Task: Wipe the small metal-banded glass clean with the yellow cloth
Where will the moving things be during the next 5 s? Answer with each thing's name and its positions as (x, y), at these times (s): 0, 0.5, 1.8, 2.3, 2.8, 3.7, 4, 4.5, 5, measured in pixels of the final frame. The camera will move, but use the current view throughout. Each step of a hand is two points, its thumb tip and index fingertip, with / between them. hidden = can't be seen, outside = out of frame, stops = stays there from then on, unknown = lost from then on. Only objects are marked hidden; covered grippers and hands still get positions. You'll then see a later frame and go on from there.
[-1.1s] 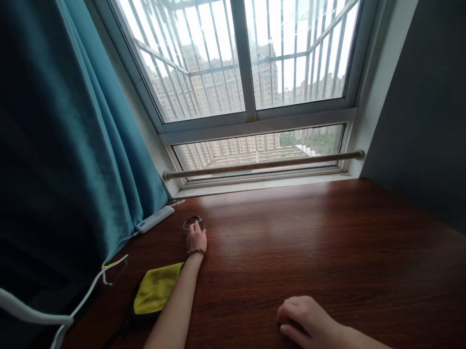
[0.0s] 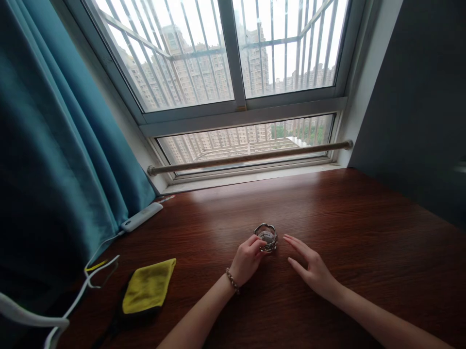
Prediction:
yellow cloth with black trim: (148, 288) (148, 288) (137, 290) (240, 225) (308, 235) (327, 224) (309, 244) (292, 237) (283, 234)
left hand: (263, 251)/(268, 248) (265, 254)/(269, 251) (179, 250)/(166, 255) (233, 250)/(235, 241) (263, 277)/(273, 265) (256, 258)/(257, 249) (252, 245)/(249, 241) (262, 247)/(262, 241) (264, 245)/(260, 241)
right hand: (292, 258)/(285, 238) (291, 260)/(284, 239) (289, 268)/(280, 247) (289, 269)/(279, 247) (301, 246)/(304, 231) (337, 220)/(339, 216) (291, 257)/(286, 246) (298, 230)/(287, 231) (294, 226)/(281, 228)

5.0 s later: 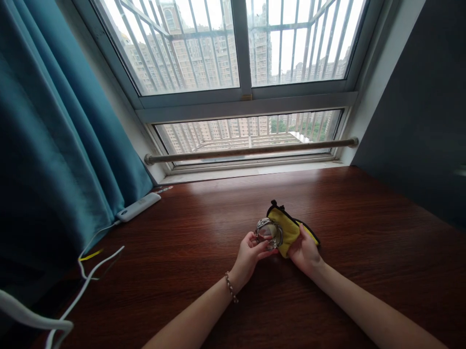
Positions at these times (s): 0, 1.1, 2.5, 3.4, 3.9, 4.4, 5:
small metal-banded glass: (268, 235) (278, 253) (272, 245) (272, 247) (273, 247) (274, 248) (271, 245)
left hand: (268, 240)/(264, 236) (285, 283)/(277, 234) (280, 267)/(271, 226) (277, 266)/(278, 240) (281, 272)/(273, 228) (276, 264)/(279, 240) (279, 269)/(270, 228)
right hand: (299, 222)/(284, 224) (278, 246)/(275, 241) (280, 239)/(279, 246) (278, 249)/(277, 246) (280, 241)/(278, 242) (281, 247)/(280, 248) (279, 241)/(279, 244)

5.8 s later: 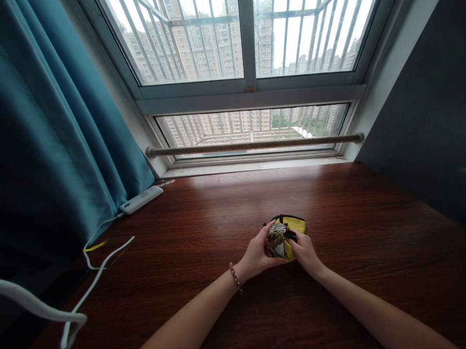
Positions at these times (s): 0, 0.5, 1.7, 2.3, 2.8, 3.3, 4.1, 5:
left hand: (288, 265)/(277, 221) (283, 258)/(284, 234) (287, 266)/(276, 221) (282, 264)/(284, 236) (286, 268)/(276, 221) (279, 247)/(283, 237) (283, 263)/(275, 223) (285, 264)/(276, 223)

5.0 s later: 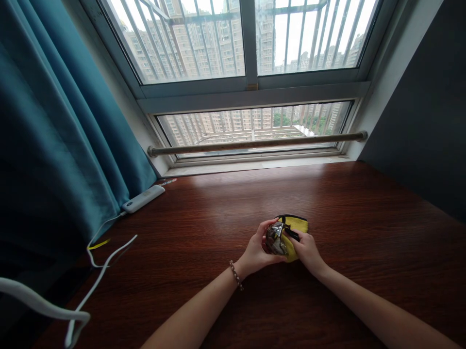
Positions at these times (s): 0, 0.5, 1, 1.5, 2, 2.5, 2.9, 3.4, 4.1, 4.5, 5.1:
small metal-banded glass: (275, 239) (279, 242) (277, 241) (278, 244) (270, 231) (271, 236) stops
left hand: (287, 264)/(278, 222) (286, 267)/(274, 219) (283, 265)/(280, 223) (286, 270)/(277, 221) (280, 248)/(265, 218) (283, 252)/(272, 222) stops
right hand: (284, 233)/(282, 235) (283, 237)/(283, 240) (283, 236)/(283, 241) (282, 237)/(280, 237) (310, 221)/(305, 214) (277, 259)/(269, 234) (278, 252)/(278, 252) (282, 257)/(272, 243) (273, 252)/(276, 240) (285, 246)/(278, 248) (279, 253)/(271, 236)

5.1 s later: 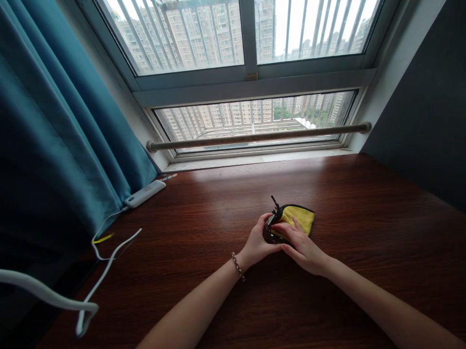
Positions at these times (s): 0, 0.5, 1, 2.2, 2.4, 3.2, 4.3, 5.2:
small metal-banded glass: (273, 230) (274, 231) (272, 229) (266, 223) (266, 221) (268, 222) (270, 222) (267, 230)
yellow cloth with black trim: (296, 220) (296, 219) (296, 220) (297, 231) (297, 230) (299, 237) (296, 235) (298, 239)
left hand: (286, 247)/(275, 216) (287, 249)/(275, 217) (284, 247)/(273, 215) (269, 228)/(261, 214) (271, 228)/(261, 214) (263, 229)/(270, 218) (264, 229)/(272, 214) (263, 217)/(270, 223)
right hand: (280, 245)/(272, 228) (281, 239)/(277, 241) (277, 245)/(274, 228) (283, 246)/(275, 231) (283, 249)/(276, 227) (276, 260)/(267, 238) (286, 239)/(287, 214) (277, 258)/(264, 250)

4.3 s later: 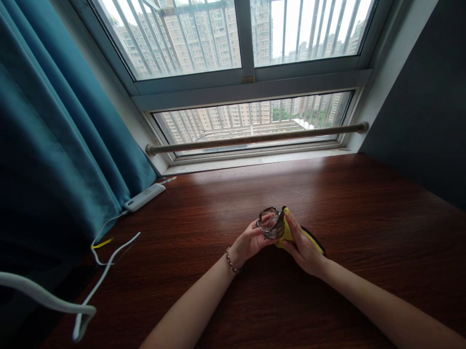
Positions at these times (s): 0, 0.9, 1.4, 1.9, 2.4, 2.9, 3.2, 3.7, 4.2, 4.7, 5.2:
small metal-banded glass: (270, 223) (267, 231) (271, 239) (275, 248) (278, 234) (277, 237) (281, 234) (281, 233) (277, 238) (271, 233) (267, 223)
yellow cloth with black trim: (296, 236) (298, 240) (298, 244) (298, 244) (303, 240) (301, 239) (302, 239) (311, 241) (311, 241) (309, 246) (309, 241)
left hand: (264, 230)/(272, 215) (262, 218)/(270, 224) unknown
right hand: (286, 240)/(287, 215) (277, 259)/(264, 252) (277, 262)/(274, 228) (278, 266)/(278, 232) (277, 249)/(283, 219) (283, 260)/(290, 209) (281, 253)/(287, 211) (279, 244)/(291, 216) (288, 247)/(283, 217) (290, 230)/(281, 217) (285, 236)/(280, 221)

